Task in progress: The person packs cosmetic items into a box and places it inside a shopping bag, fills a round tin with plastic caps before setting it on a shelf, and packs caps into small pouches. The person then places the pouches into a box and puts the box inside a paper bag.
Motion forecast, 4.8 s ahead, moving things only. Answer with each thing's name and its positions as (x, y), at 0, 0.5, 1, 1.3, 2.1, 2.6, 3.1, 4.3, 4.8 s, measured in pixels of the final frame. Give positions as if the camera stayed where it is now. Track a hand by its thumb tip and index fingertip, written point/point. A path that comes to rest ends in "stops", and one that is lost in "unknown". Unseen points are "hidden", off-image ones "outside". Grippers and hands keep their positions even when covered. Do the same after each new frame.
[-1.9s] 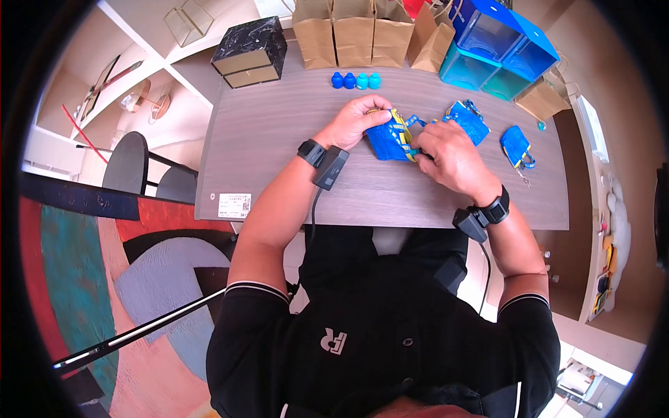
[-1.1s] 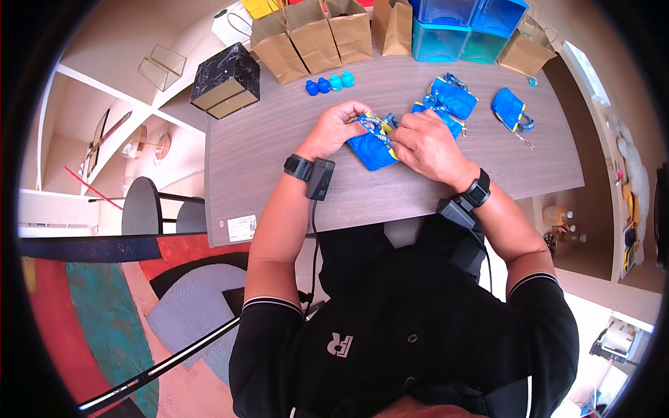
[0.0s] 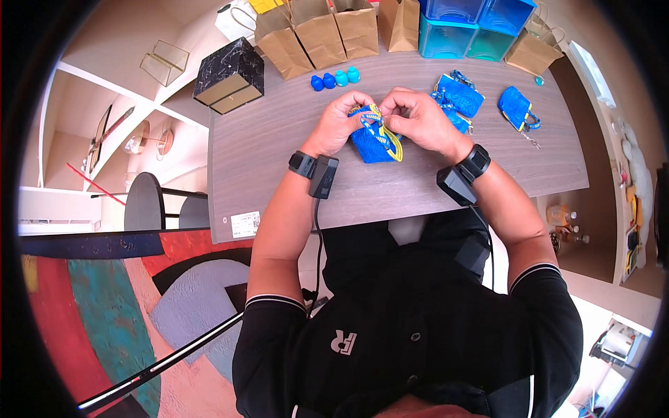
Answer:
blue mini pouch with yellow zipper: (375, 138) (374, 141) (374, 140) (374, 142) (375, 132) (375, 139) (376, 130) (421, 144) (421, 144)
blue mini pouch with yellow zipper: (514, 108) (514, 108) (514, 108) (514, 108) (514, 108) (514, 108) (514, 108) (518, 97) (431, 68)
left hand: (373, 116)/(372, 108) (374, 117)/(374, 111) (373, 117)/(373, 113) (375, 119)/(375, 115) (367, 104)/(369, 104) (371, 106)/(372, 105) (368, 101)/(369, 101) (403, 130)/(398, 105) (358, 94)/(384, 88)
right hand: (386, 120)/(384, 118) (393, 118)/(395, 115) (391, 125)/(382, 117) (387, 118)/(393, 123) (414, 158)/(423, 150) (409, 135)/(414, 132) (411, 163)/(419, 152) (528, 106)/(535, 112) (463, 74)/(471, 71)

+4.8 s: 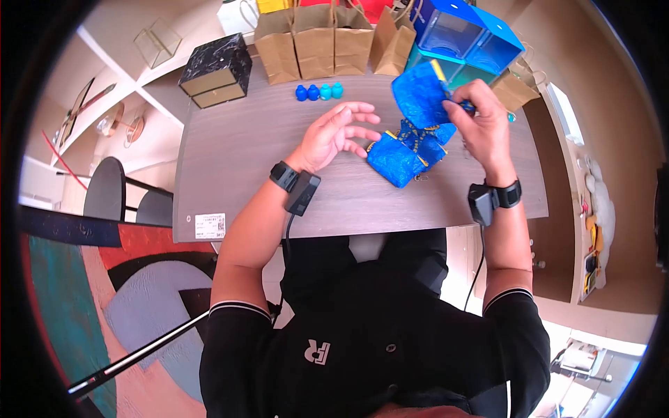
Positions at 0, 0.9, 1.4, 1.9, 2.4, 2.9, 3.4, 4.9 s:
blue mini pouch with yellow zipper: (421, 95) (333, 112) (320, 110) (307, 113) (291, 108) (271, 97) stops
teal plastic cap: (337, 91) (337, 91) (337, 91) (337, 91) (337, 91) (337, 91) (330, 80) (285, 100)
left hand: (346, 109)/(369, 107) (316, 91)/(359, 92) (323, 94)/(356, 101) (308, 93)/(340, 99) (293, 89)/(320, 93) (241, 85)/(273, 82) (245, 82)/(275, 83) (240, 85)/(276, 81)
right hand: (448, 105)/(457, 103) (358, 117)/(369, 94) (333, 133)/(340, 120) (316, 152)/(325, 131) (304, 150)/(312, 126) (343, 84)/(338, 78) (339, 82)/(338, 75) (328, 87)/(327, 81)

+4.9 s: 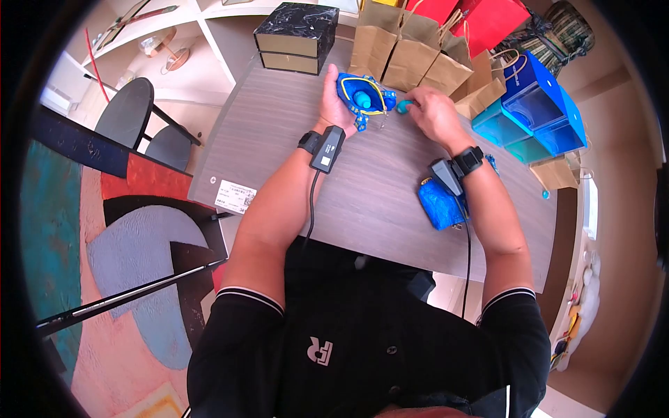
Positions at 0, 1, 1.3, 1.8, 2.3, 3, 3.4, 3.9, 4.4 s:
blue mini pouch with yellow zipper: (362, 96) (356, 94) (356, 95) (356, 95) (344, 92) (345, 90) (341, 91) (340, 92) (348, 96)
teal plastic cap: (362, 99) (350, 92) (349, 92) (351, 93) (346, 92) (340, 91) hidden hidden hidden
teal plastic cap: (403, 107) (361, 99) (361, 100) (362, 100) (358, 98) (353, 95) hidden hidden hidden
dark blue plastic cap: (389, 101) (389, 101) (393, 100) (379, 89) (356, 85) (333, 82) hidden hidden hidden
dark blue plastic cap: hidden hidden hidden hidden hidden (377, 89) (346, 91) (341, 93) (346, 95)
left hand: (325, 64)/(362, 77) (319, 64)/(362, 73) (317, 65)/(361, 77) (321, 65)/(363, 76) (321, 65)/(365, 72) (303, 68)/(349, 74) (308, 68)/(353, 73) (303, 70)/(349, 76) (311, 70)/(352, 80)
right hand: (410, 105)/(410, 99) (387, 80)/(387, 74) (393, 103)/(393, 95) (390, 95)/(395, 86) (352, 94)/(351, 87) (380, 92)/(382, 87) (360, 102)/(361, 90) (361, 114)/(362, 99) (367, 125)/(356, 91)

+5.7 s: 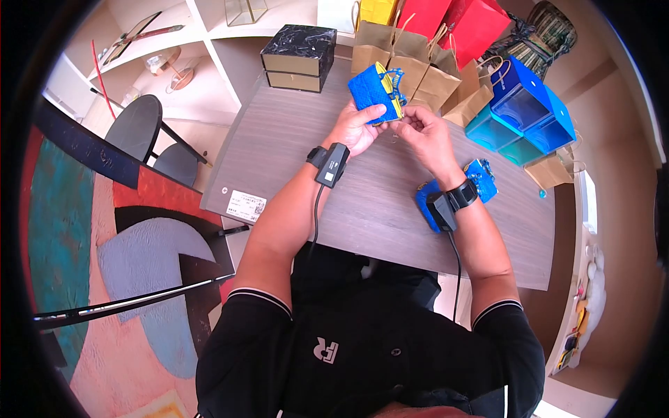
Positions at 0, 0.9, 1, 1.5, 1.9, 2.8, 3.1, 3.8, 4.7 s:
blue mini pouch with yellow zipper: (374, 94) (385, 105) (383, 104) (384, 104) (415, 141) (406, 129) (406, 133) (505, 194) (490, 176)
left hand: (382, 106)/(382, 87) (395, 124)/(397, 100) (395, 125)/(397, 100) (397, 122)/(399, 103) (401, 117)/(382, 99) (392, 109)/(397, 108) (384, 105)/(391, 106) (419, 157)/(423, 138) (446, 189)/(442, 138)
right hand: (396, 123)/(398, 121) (418, 124)/(423, 123) (417, 129)/(421, 127) (421, 112)/(427, 112) (428, 113)/(431, 115) (436, 125)/(438, 136) (446, 139)/(449, 146) (514, 196)/(510, 209) (502, 171)/(499, 184)

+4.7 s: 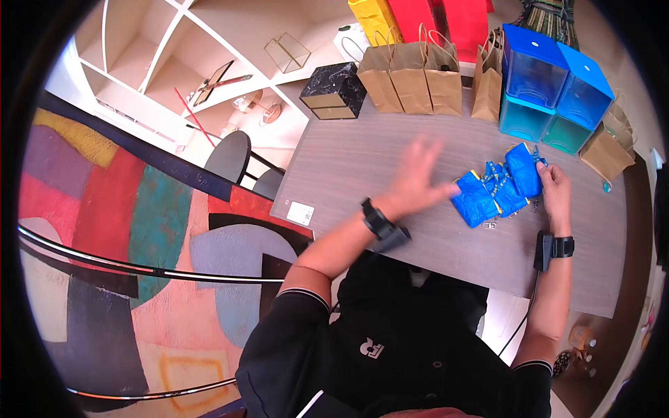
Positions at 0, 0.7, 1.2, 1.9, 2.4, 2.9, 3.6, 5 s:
black marble-pattern box with gold sides: (332, 86) (338, 86) (329, 115) (387, 176) (394, 173) (389, 172) (394, 198) (389, 182)
left hand: (454, 188)/(438, 136) (345, 90)/(313, 75) (329, 139)/(295, 107) (401, 209)/(359, 170) (399, 213)/(368, 173) (377, 210)/(360, 173) (377, 228)/(369, 203) (357, 207)/(353, 176)
right hand: (540, 161)/(542, 178) (554, 160)/(550, 167) (561, 160)/(560, 159) (404, 179)/(413, 176) (410, 185)/(429, 176) (410, 180)/(420, 166) (420, 180)/(413, 177) (410, 190)/(420, 172)

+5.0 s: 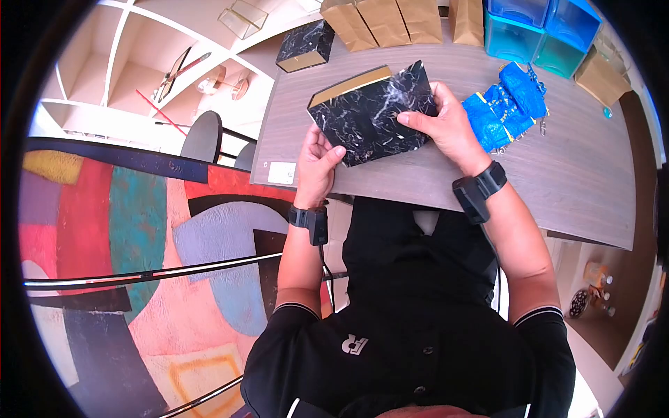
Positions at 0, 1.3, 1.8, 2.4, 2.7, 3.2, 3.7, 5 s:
blue mini pouch with yellow zipper: (486, 123) (472, 126) (471, 132) (416, 102) (378, 129) stops
blue mini pouch with yellow zipper: (523, 90) (523, 90) (523, 90) (523, 90) (523, 90) (517, 83) (535, 82) (391, 130)
black marble-pattern box with gold sides: (374, 115) (386, 122) stops
left hand: (343, 146)/(332, 114) (298, 118)/(319, 110) (307, 127)/(327, 117) (311, 127)/(329, 119) stops
right hand: (402, 114)/(409, 94) (473, 141)/(497, 116) (472, 152)/(492, 131) (401, 114)/(437, 67) (380, 120)/(410, 98) (513, 95)/(531, 78) (537, 89)/(543, 79) (424, 123)/(414, 101)

